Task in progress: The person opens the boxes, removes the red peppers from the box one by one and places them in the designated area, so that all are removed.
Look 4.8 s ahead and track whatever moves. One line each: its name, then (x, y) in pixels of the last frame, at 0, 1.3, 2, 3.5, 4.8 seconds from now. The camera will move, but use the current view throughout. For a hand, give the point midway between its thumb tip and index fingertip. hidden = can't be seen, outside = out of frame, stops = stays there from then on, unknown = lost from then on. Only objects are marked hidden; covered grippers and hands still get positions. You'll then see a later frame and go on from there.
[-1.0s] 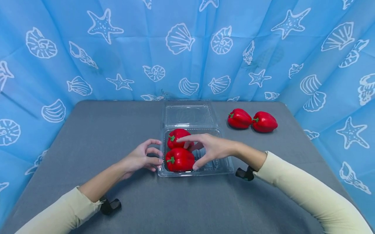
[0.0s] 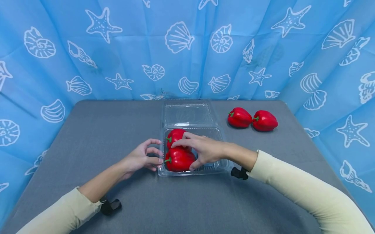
red bell pepper: (180, 160) (181, 159) (183, 158) (210, 157) (247, 140)
right hand: (184, 159) (183, 158) (184, 158) (211, 158) (251, 139)

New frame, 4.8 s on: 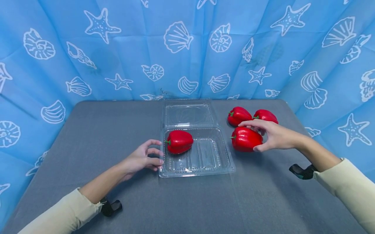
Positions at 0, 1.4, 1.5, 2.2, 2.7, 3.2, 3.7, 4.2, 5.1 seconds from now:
red bell pepper: (247, 139) (269, 137) stops
red bell pepper: (179, 142) (179, 142) (179, 142) (179, 142) (179, 142) (179, 142) (179, 143) (180, 147) (189, 149)
right hand: (252, 138) (277, 136) (277, 136) (246, 124) (213, 135) (195, 141) (188, 141) (186, 144) (193, 146)

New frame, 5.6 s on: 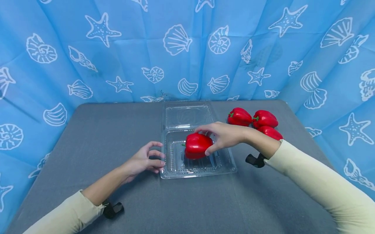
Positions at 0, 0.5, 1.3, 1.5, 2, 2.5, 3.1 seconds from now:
red bell pepper: (199, 146) (215, 133) (241, 124) (242, 125) (242, 132) stops
right hand: (204, 144) (223, 133) (248, 124) (250, 125) (249, 131) (249, 131) unknown

